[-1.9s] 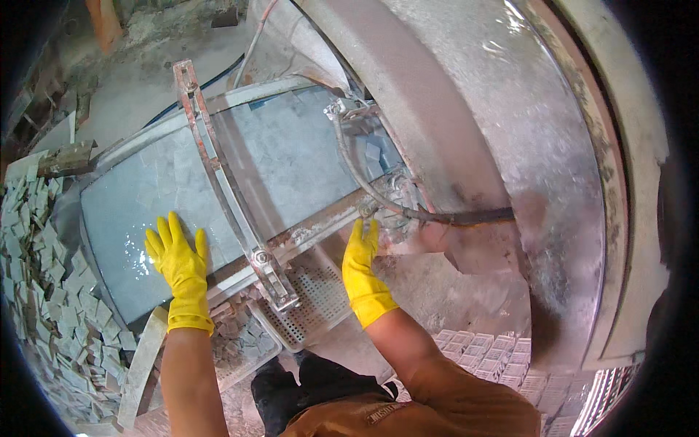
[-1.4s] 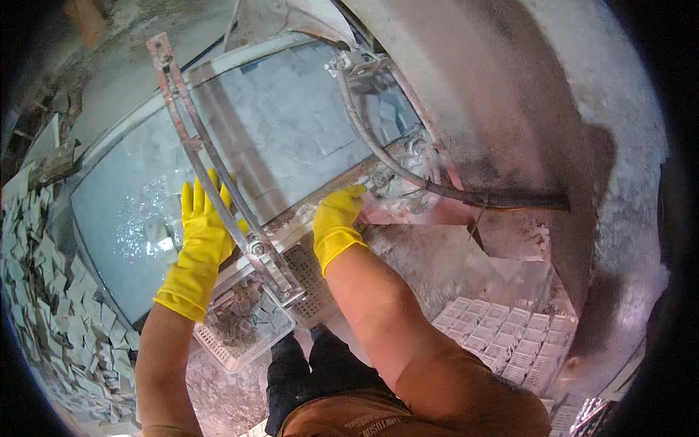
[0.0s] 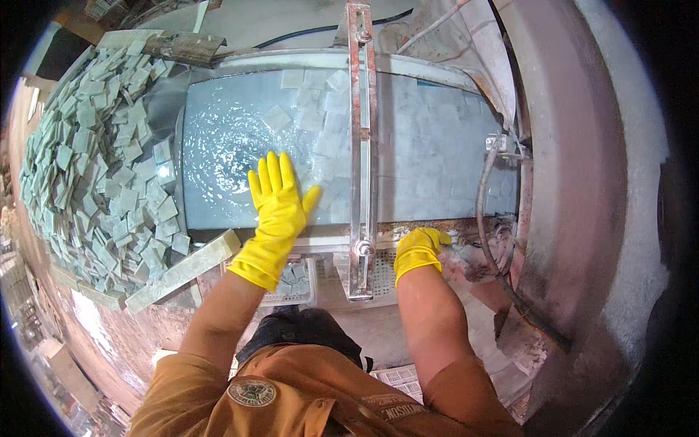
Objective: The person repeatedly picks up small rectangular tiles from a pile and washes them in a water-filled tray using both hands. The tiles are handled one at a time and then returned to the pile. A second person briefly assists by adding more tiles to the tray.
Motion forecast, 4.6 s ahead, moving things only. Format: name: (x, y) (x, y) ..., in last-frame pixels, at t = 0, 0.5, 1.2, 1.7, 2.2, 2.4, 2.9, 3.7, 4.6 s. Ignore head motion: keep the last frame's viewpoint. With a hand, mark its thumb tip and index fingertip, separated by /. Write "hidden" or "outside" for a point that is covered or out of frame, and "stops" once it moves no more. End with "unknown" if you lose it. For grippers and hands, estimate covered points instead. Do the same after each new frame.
pale green square tile: hidden (288, 211) (282, 190) (290, 184) (299, 177) (299, 177) hidden hidden hidden
left hand: (313, 186)/(283, 152) (273, 158)/(264, 135) (281, 197)/(280, 169) (346, 186)/(329, 146) (341, 245)/(333, 202) (328, 225)/(313, 186) (319, 180)/(298, 139) (197, 180)/(170, 153) (178, 154)/(154, 128)

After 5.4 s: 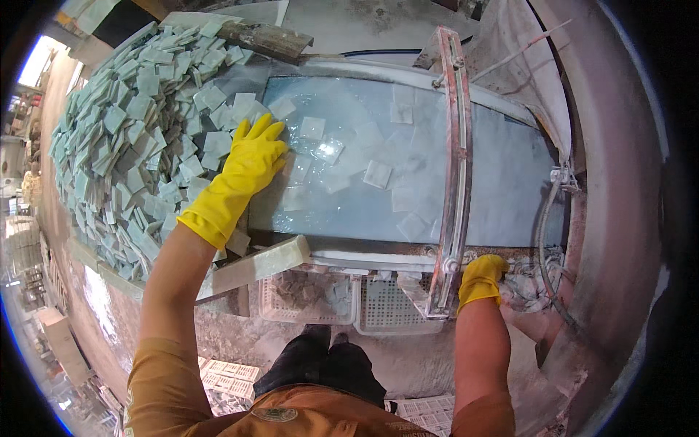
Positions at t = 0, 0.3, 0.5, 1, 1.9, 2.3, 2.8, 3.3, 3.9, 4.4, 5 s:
pale green square tile: hidden (270, 126) (276, 126) (284, 128) (265, 114) (287, 105) (300, 119) hidden hidden hidden hidden
left hand: (279, 161)/(285, 143) (260, 158)/(262, 145) (266, 171)/(267, 150) (292, 222)/(303, 197) (274, 132)/(249, 101) (297, 121)/(280, 87) (299, 172)/(293, 128) (304, 132)/(297, 93) (415, 142)/(424, 109) (348, 121)/(335, 87) (333, 124)/(323, 95)
right hand: (470, 274)/(480, 271) (473, 276)/(480, 271) (473, 275)/(480, 271) (475, 273)/(483, 271) (502, 265)/(487, 271) (477, 260)/(484, 270) (464, 281)/(472, 278) (469, 279)/(477, 275) (457, 278)/(467, 275) (462, 285)/(470, 282) (463, 276)/(472, 277)

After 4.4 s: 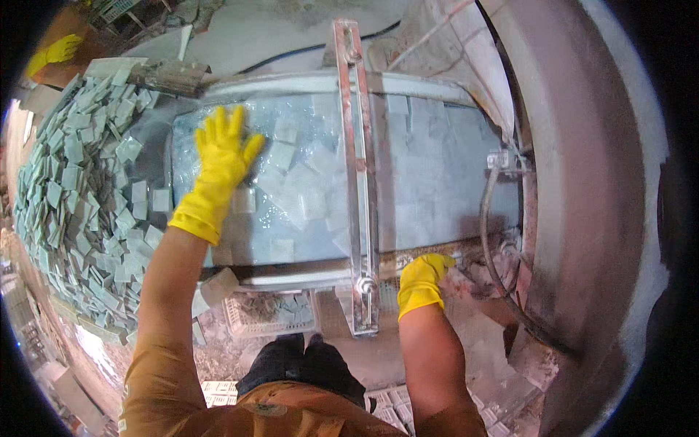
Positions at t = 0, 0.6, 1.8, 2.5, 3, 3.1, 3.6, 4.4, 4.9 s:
left hand: (257, 141)/(239, 110) (242, 148)/(228, 121) (233, 144)/(215, 124) (169, 139)/(160, 119) (270, 129)/(235, 104) (280, 127)/(242, 102) (295, 175)/(279, 135) (262, 182)/(247, 152) (316, 181)/(304, 142)

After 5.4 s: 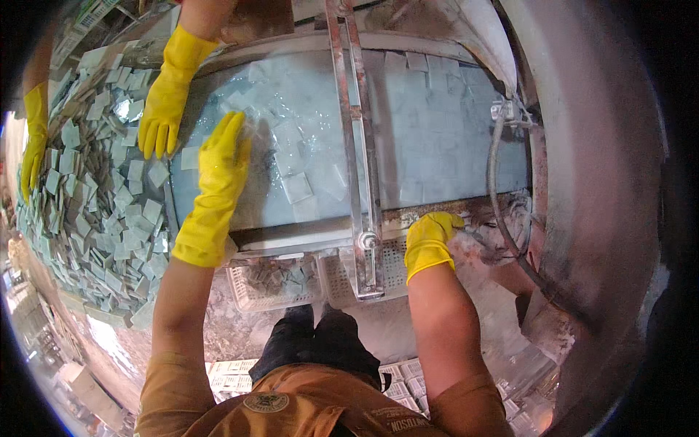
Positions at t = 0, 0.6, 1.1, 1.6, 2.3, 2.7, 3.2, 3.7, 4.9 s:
left hand: (244, 138)/(243, 116) (352, 214)/(349, 180) (254, 172)/(241, 151) (288, 172)/(281, 146) (372, 174)/(376, 152) (218, 211)/(212, 180) (263, 190)/(239, 158) (329, 184)/(287, 154) (224, 205)/(201, 166)
right hand: (422, 224)/(434, 221) (433, 241)/(441, 234) (433, 233)/(443, 226) (444, 211)/(454, 215) (453, 212)/(457, 218) (435, 224)/(453, 219) (437, 229)/(446, 223) (440, 235)/(447, 227) (439, 227)/(448, 224)

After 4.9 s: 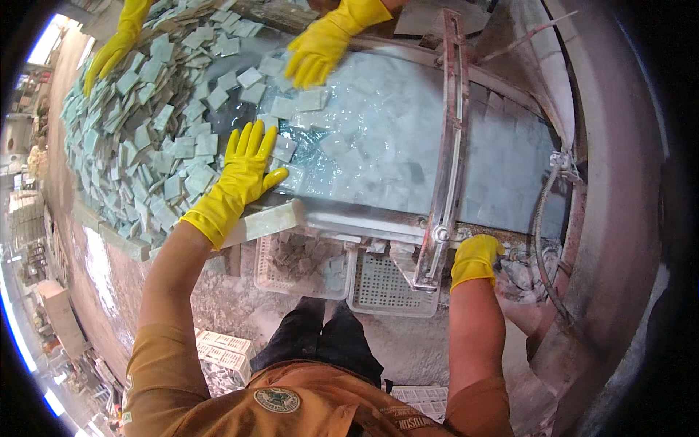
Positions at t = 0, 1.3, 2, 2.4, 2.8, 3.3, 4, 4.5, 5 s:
left hand: (281, 172)/(273, 127) (313, 131)/(299, 92) (286, 133)/(293, 112) (371, 158)/(347, 117) (360, 132)/(363, 109) (275, 190)/(289, 153) (308, 188)/(315, 144) (341, 190)/(359, 156) (362, 200)/(389, 179)

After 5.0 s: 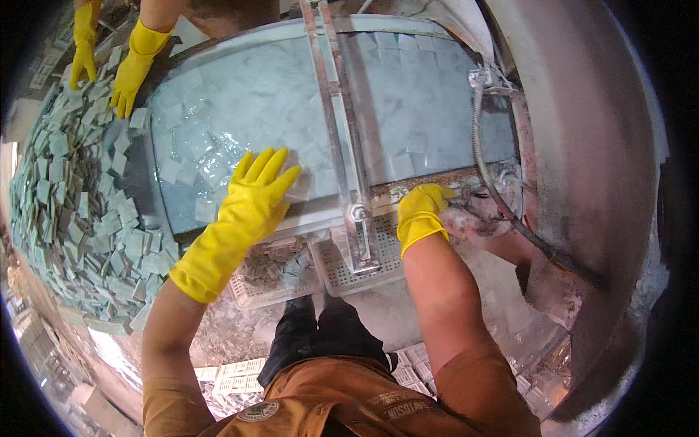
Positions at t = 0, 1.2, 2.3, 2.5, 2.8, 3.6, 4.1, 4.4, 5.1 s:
left hand: (282, 201)/(299, 170) (293, 193)/(305, 159) (253, 145)/(233, 138) (258, 153)/(231, 140) (213, 152)/(181, 136) (227, 160)/(202, 134) (209, 182)/(195, 151) (219, 191)/(217, 175) (229, 175)/(220, 177)

